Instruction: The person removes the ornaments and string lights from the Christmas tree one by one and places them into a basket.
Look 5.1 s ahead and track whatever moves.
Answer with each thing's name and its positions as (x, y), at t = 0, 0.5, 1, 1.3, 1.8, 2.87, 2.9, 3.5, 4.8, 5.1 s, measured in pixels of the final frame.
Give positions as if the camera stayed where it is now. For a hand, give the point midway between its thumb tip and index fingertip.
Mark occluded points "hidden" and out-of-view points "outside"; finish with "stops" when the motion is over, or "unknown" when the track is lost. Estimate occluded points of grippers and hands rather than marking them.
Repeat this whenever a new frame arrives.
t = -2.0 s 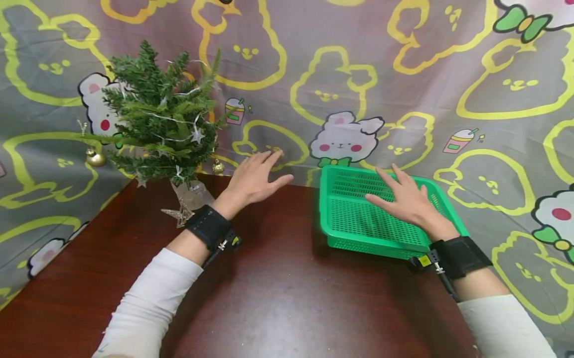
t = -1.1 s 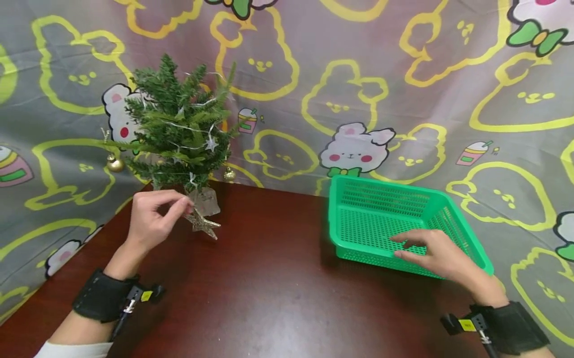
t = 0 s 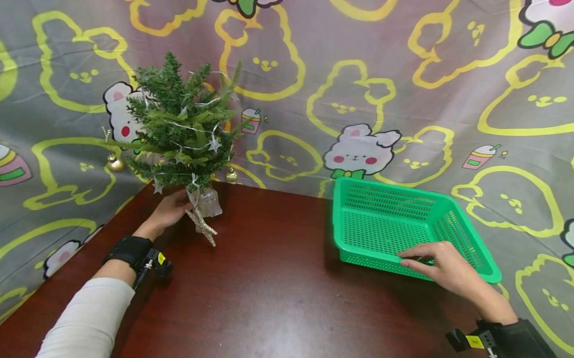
small Christmas tree: (181, 136) (181, 136) (184, 137) (195, 139) (213, 141) (254, 150) (256, 151) (270, 154) (280, 156) (280, 156)
small gold ball ornament: (231, 176) (231, 176) (233, 177) (241, 179) (256, 186) (292, 201) (293, 201) (307, 205) (316, 206) (316, 206)
gold glitter star ornament: (202, 225) (202, 225) (199, 225) (208, 229) (218, 234) (250, 246) (252, 247) (266, 251) (275, 252) (275, 252)
left hand: (189, 195) (195, 198) (197, 200) (207, 203) (218, 207) (247, 212) (248, 212) (260, 215) (246, 207) (215, 177)

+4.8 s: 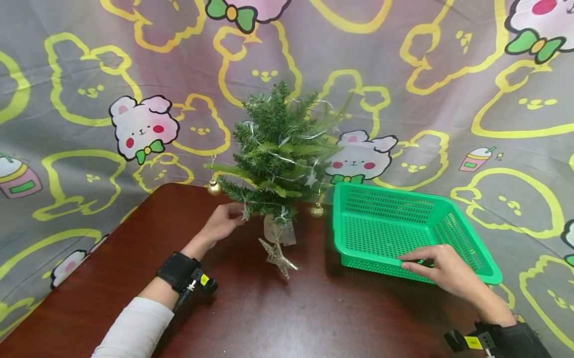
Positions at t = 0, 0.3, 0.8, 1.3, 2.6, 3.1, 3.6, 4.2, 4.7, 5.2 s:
small gold ball ornament: (317, 211) (317, 211) (317, 211) (317, 211) (317, 211) (316, 210) (321, 211) (326, 206) (328, 205) (329, 202)
left hand: (248, 213) (217, 184) (216, 125) (238, 125) stops
right hand: (400, 265) (400, 266) (380, 250) (342, 222) (316, 200) (317, 199) (320, 196) (325, 189) (326, 186) (327, 182)

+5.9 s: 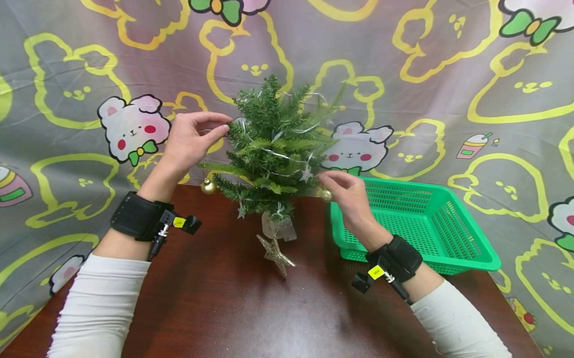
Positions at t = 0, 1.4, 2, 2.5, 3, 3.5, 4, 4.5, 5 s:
small gold ball ornament: (326, 195) (345, 197) (375, 201) (388, 211) (390, 223) (391, 229) (389, 235) (387, 242) hidden
right hand: (320, 175) (339, 178) (370, 182) (382, 194) (383, 208) (383, 216) (379, 225) (376, 234) (377, 244)

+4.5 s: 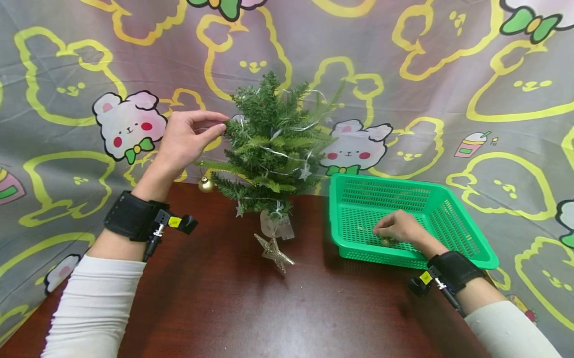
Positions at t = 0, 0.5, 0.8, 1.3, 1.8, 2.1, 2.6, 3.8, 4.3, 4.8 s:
right hand: (374, 233) (376, 242) (376, 246) (374, 245) (371, 228) (356, 220) (318, 224) (274, 234) stops

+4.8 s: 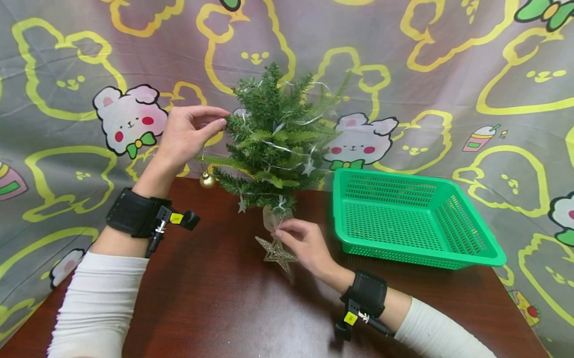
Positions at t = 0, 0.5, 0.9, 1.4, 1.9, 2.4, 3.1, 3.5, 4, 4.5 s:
gold glitter star ornament: (277, 253) (279, 254) (282, 257) (284, 254) (285, 251) (287, 248) (289, 249) (288, 248) (284, 253) (284, 253)
right hand: (274, 233) (274, 233) (274, 230) (279, 224) (281, 220) (283, 216) (283, 217) (280, 217) (276, 224) (275, 223)

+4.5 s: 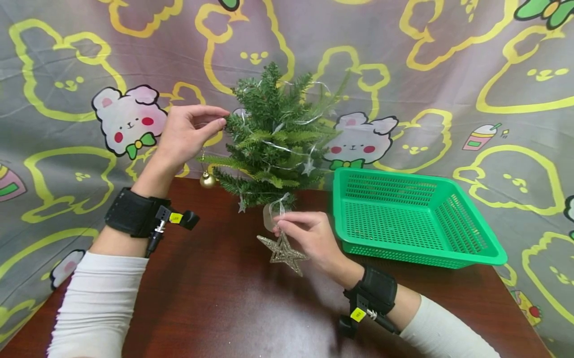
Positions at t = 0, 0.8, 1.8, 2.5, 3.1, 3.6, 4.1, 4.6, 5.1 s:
gold glitter star ornament: (284, 253) (287, 250) (316, 248) (340, 238) (355, 222) (367, 212) (376, 209) (380, 215) (380, 222)
right hand: (275, 223) (279, 223) (311, 217) (341, 197) (365, 183) (381, 176) (393, 178) (395, 186) (395, 193)

